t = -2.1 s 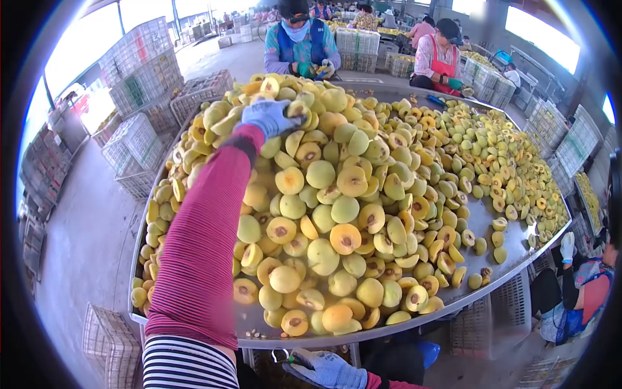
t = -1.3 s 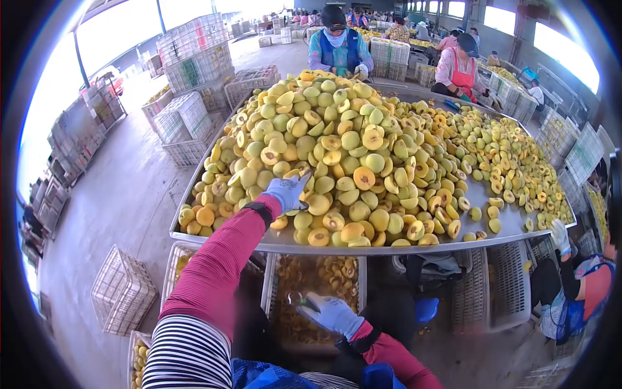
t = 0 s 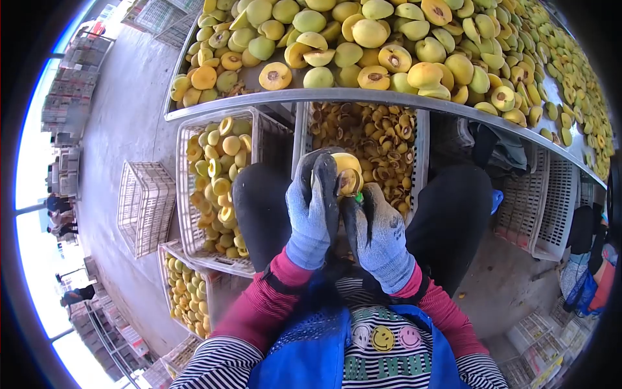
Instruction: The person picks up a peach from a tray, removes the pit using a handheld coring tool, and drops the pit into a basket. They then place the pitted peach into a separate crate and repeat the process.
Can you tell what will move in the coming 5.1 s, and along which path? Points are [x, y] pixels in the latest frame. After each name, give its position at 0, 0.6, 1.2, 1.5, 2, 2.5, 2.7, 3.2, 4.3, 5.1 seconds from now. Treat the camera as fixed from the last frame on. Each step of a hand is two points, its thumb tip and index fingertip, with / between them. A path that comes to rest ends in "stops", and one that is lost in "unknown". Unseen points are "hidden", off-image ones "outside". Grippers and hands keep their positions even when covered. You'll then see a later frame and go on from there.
green-handled metal coring tool: [359, 197] [360, 219] [360, 242] [360, 227] [370, 182] [358, 188] [355, 203] [360, 213] [341, 240] [352, 236]
yellow peach half: [345, 173] [353, 197] [349, 212] [218, 193] hidden hidden hidden hidden hidden hidden
yellow-orange peach half: [275, 76] [275, 76] [275, 76] [275, 76] [293, 72] [343, 164] [342, 179] [350, 188] [350, 207] [356, 206]
left hand: [326, 162]/[333, 152] [352, 193]/[348, 173] [330, 189]/[363, 191] [220, 186]/[211, 178] [303, 68]/[297, 63] [329, 156]/[329, 142] [329, 172]/[329, 155] [337, 183]/[337, 166] [339, 197]/[343, 187] [350, 199]/[364, 193]
right hand: [348, 208]/[356, 201] [367, 223]/[350, 245] [372, 224]/[362, 260] [372, 218]/[358, 248] [380, 184]/[360, 211] [351, 198]/[356, 190] [354, 212]/[355, 200] [361, 223]/[356, 208] [352, 228]/[337, 258] [364, 223]/[346, 251]

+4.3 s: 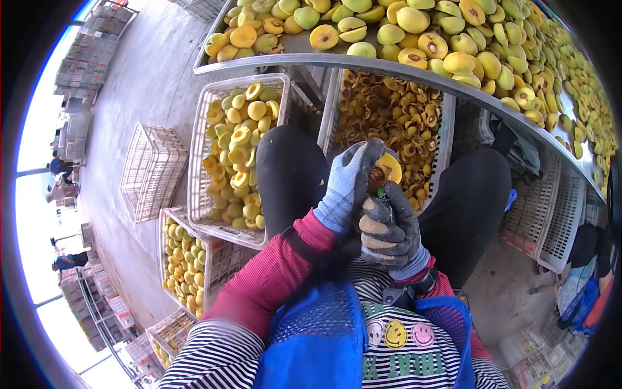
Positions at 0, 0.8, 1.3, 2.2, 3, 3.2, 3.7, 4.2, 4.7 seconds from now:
green-handled metal coring tool: [381, 194] [389, 194] [396, 180] [376, 148] [379, 147] [384, 154] [382, 172] [387, 168] [389, 177]
yellow-orange peach half: [385, 169] [391, 170] [354, 161] hidden hidden hidden hidden hidden hidden
yellow peach half: [324, 37] [324, 37] [324, 37] [324, 37] [368, 128] [372, 134] [375, 155] [379, 148] [385, 157]
left hand: [378, 155]/[381, 147] [389, 158]/[401, 157] [356, 140]/[360, 141] [280, 77]/[266, 72] [361, 109]/[359, 104] [364, 117]/[371, 111] [383, 132]/[386, 138] [378, 148]/[369, 131] [389, 144]/[387, 137]
right hand: [391, 184]/[378, 210] [399, 185]/[384, 207] [405, 177]/[389, 193] [374, 155]/[372, 159] [375, 152]/[383, 150] [378, 162]/[381, 153] [381, 180]/[378, 170] [380, 181]/[384, 160] [383, 185]/[376, 180]

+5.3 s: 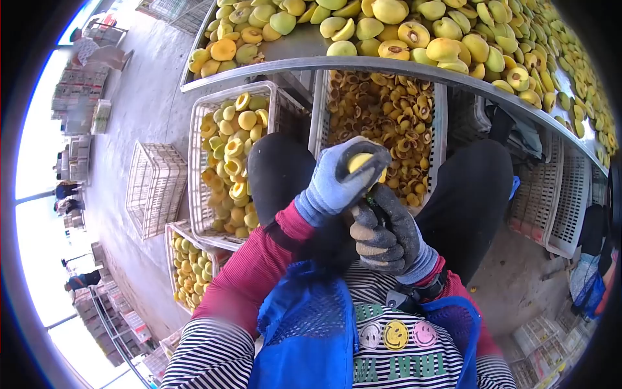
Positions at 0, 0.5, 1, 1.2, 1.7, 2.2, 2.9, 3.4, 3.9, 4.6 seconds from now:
green-handled metal coring tool: [371, 201] [376, 189] [392, 153] [409, 136] [393, 150] [401, 164] [392, 181] [388, 193] [383, 206] [396, 183]
yellow peach half: [366, 166] [258, 171] hidden hidden hidden hidden hidden hidden hidden hidden
pale green peach half: [341, 50] [341, 50] [340, 41] [339, 38] [386, 129] [390, 142] [391, 151] [397, 169] [389, 178] [229, 154]
left hand: [375, 166]/[381, 151] [241, 160]/[252, 150] [362, 48]/[328, 47] [348, 45]/[335, 39] [366, 113]/[377, 105] [386, 134]/[380, 119] [392, 141]/[401, 131] [401, 150]/[411, 155] [393, 158]/[404, 163] [209, 147]/[217, 144]
right hand: [379, 187]/[371, 218] [389, 179]/[377, 203] [395, 155]/[374, 169] [408, 141]/[393, 149] [383, 166]/[387, 149] [394, 176]/[398, 163] [404, 176]/[395, 206] [391, 188]/[385, 216] [395, 196]/[381, 228] [405, 178]/[393, 200]

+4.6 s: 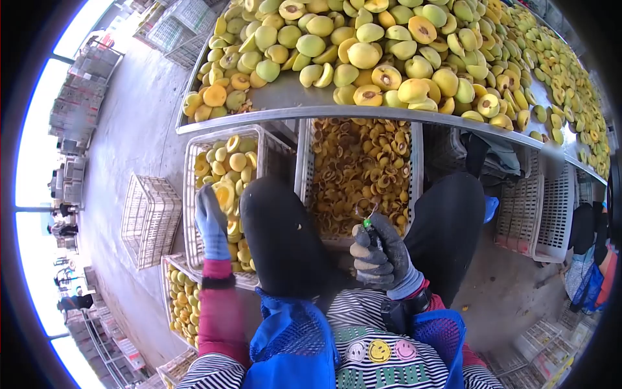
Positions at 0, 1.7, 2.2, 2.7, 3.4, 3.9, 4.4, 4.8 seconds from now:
green-handled metal coring tool: [367, 223] [365, 199] [356, 190] [391, 157] [362, 213] [361, 229] [370, 212] [368, 196]
yellow-green peach half: [311, 75] [316, 187] hidden hidden hidden hidden hidden hidden
yellow peach half: [325, 76] [325, 76] [326, 73] [362, 166] [355, 193] [368, 204] hidden hidden
left hand: [205, 191]/[212, 187] [290, 185]/[293, 175] [326, 84]/[311, 68] [344, 174]/[346, 139] [335, 189]/[345, 174] [360, 195]/[371, 175] [232, 176]/[214, 169] [370, 86]/[382, 56]
right hand: [376, 217]/[364, 239] [375, 194]/[364, 214] [363, 188]/[350, 206] [375, 168]/[367, 166] [354, 228]/[356, 215] [374, 216]/[356, 248] [381, 206]/[368, 228] [373, 199]/[358, 220]

